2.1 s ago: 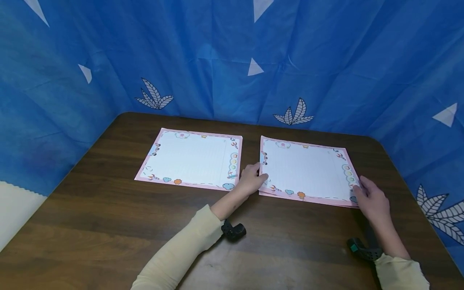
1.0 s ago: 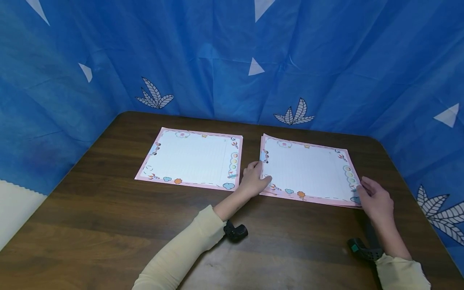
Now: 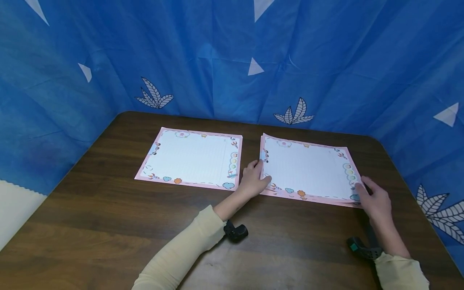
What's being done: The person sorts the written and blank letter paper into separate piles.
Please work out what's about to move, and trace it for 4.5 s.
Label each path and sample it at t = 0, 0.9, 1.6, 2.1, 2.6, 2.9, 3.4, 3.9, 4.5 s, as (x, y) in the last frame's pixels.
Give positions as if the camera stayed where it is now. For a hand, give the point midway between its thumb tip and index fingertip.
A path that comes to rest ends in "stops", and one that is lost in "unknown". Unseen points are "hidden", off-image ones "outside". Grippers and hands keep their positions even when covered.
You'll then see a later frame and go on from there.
pink-bordered letter paper: (308, 168) (309, 169) (306, 169) (300, 186) (279, 173) (249, 166) (212, 154) (192, 154) (193, 156)
left hand: (266, 168) (264, 167) (259, 163) (249, 171) (222, 167) (194, 163) (153, 157) (134, 156) (135, 158)

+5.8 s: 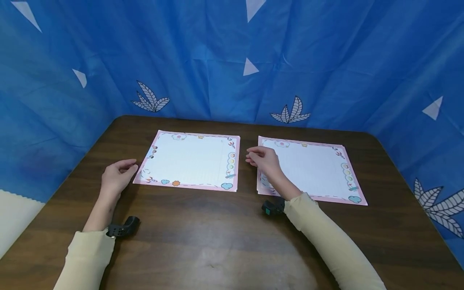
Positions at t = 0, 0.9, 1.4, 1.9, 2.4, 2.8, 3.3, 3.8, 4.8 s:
left hand: (132, 163) (237, 163) (260, 169) (261, 173) (262, 169) (260, 165) stops
right hand: (249, 152) (355, 163) (370, 176) (365, 177) (363, 177) (365, 177) (364, 177) (363, 177) (362, 172)

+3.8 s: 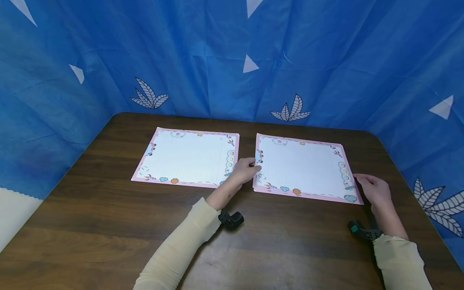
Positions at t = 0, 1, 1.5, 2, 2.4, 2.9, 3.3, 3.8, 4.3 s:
pink-bordered letter paper: (302, 167) (304, 165) (305, 165) (305, 163) (297, 156) (280, 160) (264, 177) (244, 208) (234, 228)
left hand: (259, 164) (260, 161) (258, 162) (255, 159) (242, 159) (221, 167) (203, 186) (178, 219) (165, 240)
right hand: (363, 176) (361, 172) (362, 173) (363, 174) (355, 167) (341, 171) (325, 189) (309, 220) (300, 243)

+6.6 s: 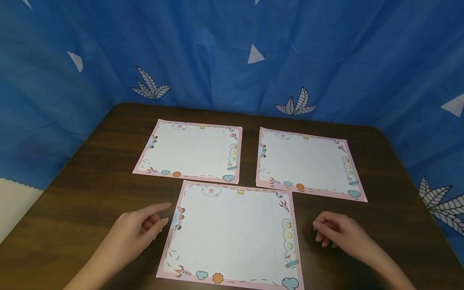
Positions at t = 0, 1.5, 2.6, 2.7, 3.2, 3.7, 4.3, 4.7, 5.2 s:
left hand: (168, 216) (261, 157) (259, 155) (259, 154) (259, 155) (255, 153) stops
right hand: (317, 229) (363, 169) stops

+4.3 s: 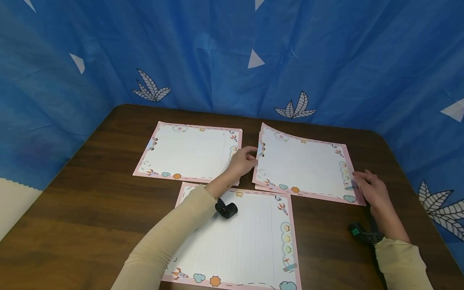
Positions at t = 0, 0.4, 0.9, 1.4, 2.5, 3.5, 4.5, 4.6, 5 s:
pink-bordered letter paper: (304, 164) (303, 162) (304, 164) (300, 169) (254, 186) (232, 216) (228, 236) stops
left hand: (258, 156) (254, 155) (255, 156) (250, 156) (192, 182) (167, 224) (163, 241) stops
right hand: (360, 174) (368, 173) (360, 176) (357, 173) (318, 185) (297, 232) (299, 251) (298, 250) (295, 247)

